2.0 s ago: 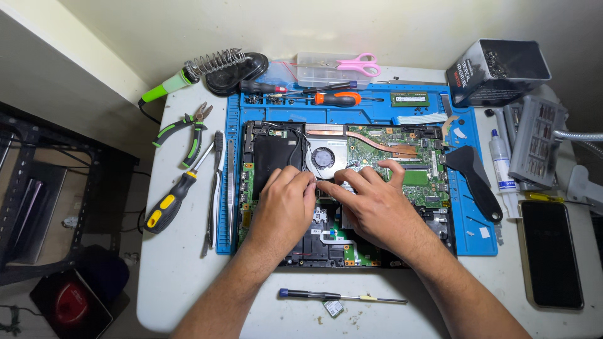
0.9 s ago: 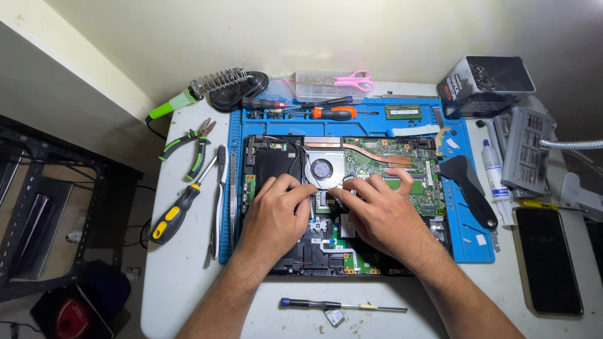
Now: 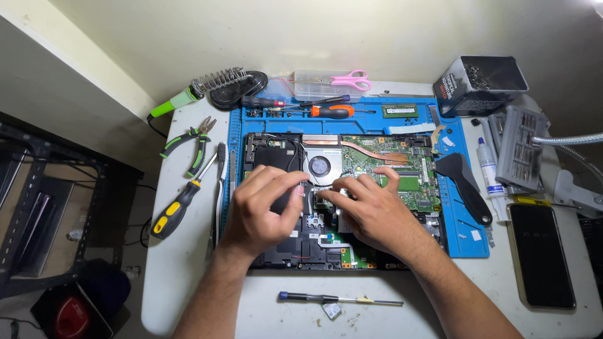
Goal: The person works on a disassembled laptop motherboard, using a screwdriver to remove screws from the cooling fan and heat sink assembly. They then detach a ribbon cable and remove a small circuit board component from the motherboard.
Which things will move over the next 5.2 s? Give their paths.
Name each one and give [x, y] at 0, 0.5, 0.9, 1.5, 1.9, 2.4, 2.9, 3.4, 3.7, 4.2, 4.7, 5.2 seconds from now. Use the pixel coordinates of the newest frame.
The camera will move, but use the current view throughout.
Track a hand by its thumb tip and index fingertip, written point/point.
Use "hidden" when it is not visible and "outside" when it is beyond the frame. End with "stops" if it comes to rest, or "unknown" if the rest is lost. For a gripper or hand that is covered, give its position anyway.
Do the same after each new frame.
precision screwdriver with blue cap and taped shaft: [340, 299] [340, 300] [338, 303] [298, 245] [281, 225] [264, 226] [268, 242] [279, 227] [289, 230] [305, 230] [295, 231] [292, 234]
small Wi-Fi card: [332, 310] [332, 310] [332, 310] [332, 310] [332, 310] [332, 310] [327, 309] [307, 236] [309, 235] [310, 240] stops
left hand: [298, 186]/[310, 180] [315, 310]/[312, 298] [312, 307]/[314, 301] [279, 260]/[273, 252] [258, 241]/[261, 225] [243, 243]/[246, 231] [246, 263]/[249, 248] [297, 245]/[295, 235] [301, 247]/[295, 225] [302, 251]/[300, 230] [301, 252]/[296, 235] [303, 253]/[299, 237]
right hand: [346, 209]/[325, 194] [345, 208]/[320, 199] [368, 201]/[341, 186] [385, 191]/[372, 179] [378, 196]/[369, 183] [329, 326]/[341, 297] [328, 318]/[336, 304] [316, 253]/[335, 232] [316, 253]/[337, 238] [317, 255]/[333, 238] [315, 263]/[318, 229] [319, 255]/[317, 234]

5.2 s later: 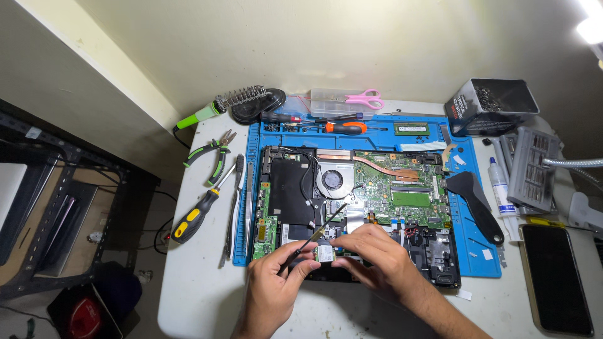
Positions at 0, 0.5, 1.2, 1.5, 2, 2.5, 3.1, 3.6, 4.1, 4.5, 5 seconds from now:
precision screwdriver with blue cap and taped shaft: [307, 243] [309, 244] [318, 236] [325, 218] [325, 192] [327, 195] [329, 200] [329, 202] [324, 193] [310, 189] [312, 213]
small Wi-Fi card: [325, 253] [325, 253] [327, 245] [328, 228] [323, 206] [325, 207] [325, 208] [325, 207] hidden hidden hidden
left hand: [317, 262]/[314, 246] [317, 263]/[311, 243] [321, 256]/[317, 234] [319, 236]/[319, 219] [316, 211]/[313, 194] [319, 212]/[315, 197] [319, 212]/[319, 199] [319, 213]/[321, 198] [314, 213]/[317, 193] [304, 203]/[300, 191] [285, 222]/[308, 200]
right hand: [333, 264]/[332, 243] [336, 261]/[335, 245] [340, 250]/[338, 240] [337, 239]/[341, 228] [333, 238]/[337, 212] [332, 237]/[336, 211] [332, 238]/[335, 211] [333, 239]/[335, 213] [318, 245]/[319, 207] [318, 238]/[321, 208] [318, 244]/[321, 212]

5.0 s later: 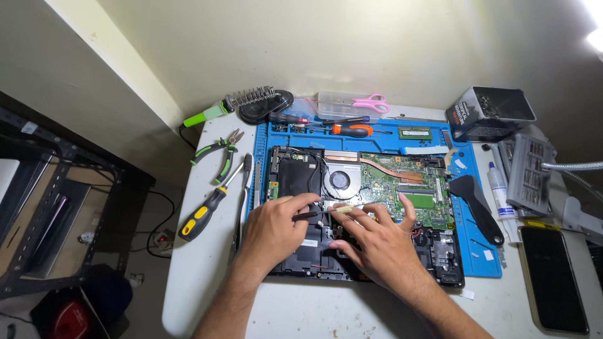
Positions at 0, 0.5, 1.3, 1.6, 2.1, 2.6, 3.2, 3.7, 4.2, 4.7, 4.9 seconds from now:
precision screwdriver with blue cap and taped shaft: [322, 213] [328, 206] [332, 244] [336, 256] [334, 262] [321, 264] [322, 270] [321, 268] [324, 270] [266, 234] [275, 207]
left hand: [295, 221]/[318, 199] [306, 218]/[318, 201] [319, 252]/[321, 267] [326, 259]/[331, 273] [322, 263]/[328, 274] [312, 269]/[312, 273] [315, 273]/[315, 271] [322, 271]/[318, 261] [324, 280]/[323, 264] [230, 251]/[229, 244] [243, 216]/[241, 213]
right hand: [329, 243]/[332, 211] [329, 244]/[332, 210] [356, 250]/[359, 241] [365, 244]/[359, 242] [365, 257]/[372, 244] [379, 231]/[375, 222] [379, 235]/[378, 236] [383, 237]/[377, 231] [375, 242]/[373, 237] [335, 249]/[338, 217] [326, 253]/[326, 209]

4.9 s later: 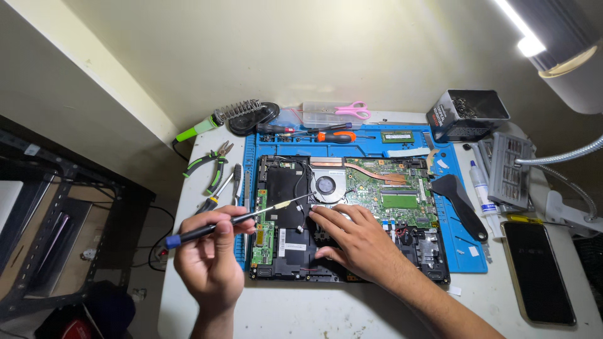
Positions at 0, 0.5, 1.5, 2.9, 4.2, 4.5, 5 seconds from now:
precision screwdriver with blue cap and taped shaft: [256, 214] [271, 178] [292, 185] hidden hidden hidden hidden
left hand: [225, 223]/[224, 221] [253, 162]/[257, 166] [292, 177]/[294, 183] [312, 165]/[303, 174] [328, 177]/[323, 189] [327, 179]/[321, 188] [332, 176]/[324, 191]
right hand: [313, 257]/[311, 214] [314, 250]/[314, 211] [315, 243]/[315, 211] stops

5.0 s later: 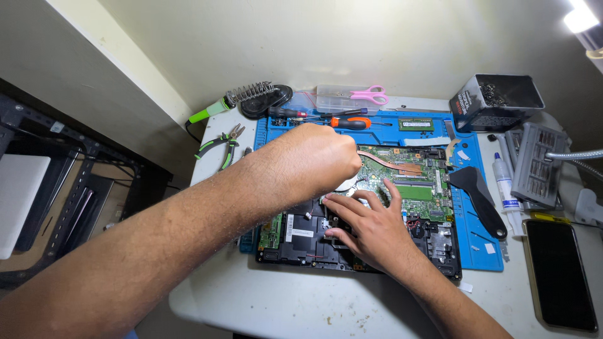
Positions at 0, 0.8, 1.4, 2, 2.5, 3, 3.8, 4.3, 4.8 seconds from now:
precision screwdriver with blue cap and taped shaft: hidden hidden hidden hidden hidden [311, 187] [322, 201] [322, 191] [331, 303]
left hand: [342, 162]/[333, 176] [339, 163]/[332, 176] [335, 171]/[329, 173] [334, 171]/[326, 169] [346, 166]/[335, 176] [305, 192]/[273, 195] [315, 206]/[315, 198] [313, 202]/[307, 194] [321, 304]/[312, 300]
right hand: [326, 230]/[326, 201] [327, 228]/[328, 202] [327, 228]/[327, 202] [326, 231]/[327, 202] [326, 231]/[327, 202] [351, 229]/[350, 205] [344, 238]/[342, 211] [331, 251]/[328, 210] [373, 207]/[371, 190]

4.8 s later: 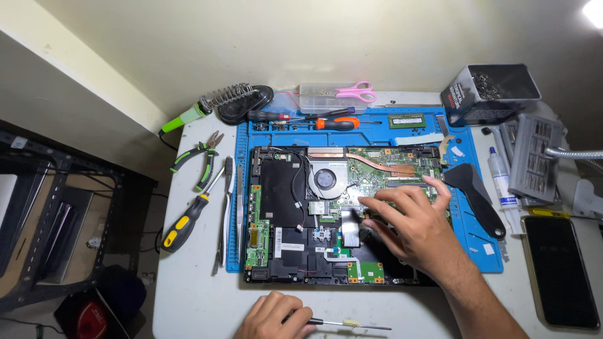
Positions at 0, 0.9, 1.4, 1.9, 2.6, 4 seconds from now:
left hand: [315, 324]/[305, 321] [301, 192]/[307, 196] [298, 193]/[316, 192] [293, 197]/[309, 198] [302, 200]/[305, 196] [302, 201]/[308, 199]
right hand: [364, 221]/[361, 202] [342, 237]/[342, 223] [332, 232]/[329, 217] [324, 233]/[319, 215] [318, 236]/[313, 208] [308, 234]/[308, 199]

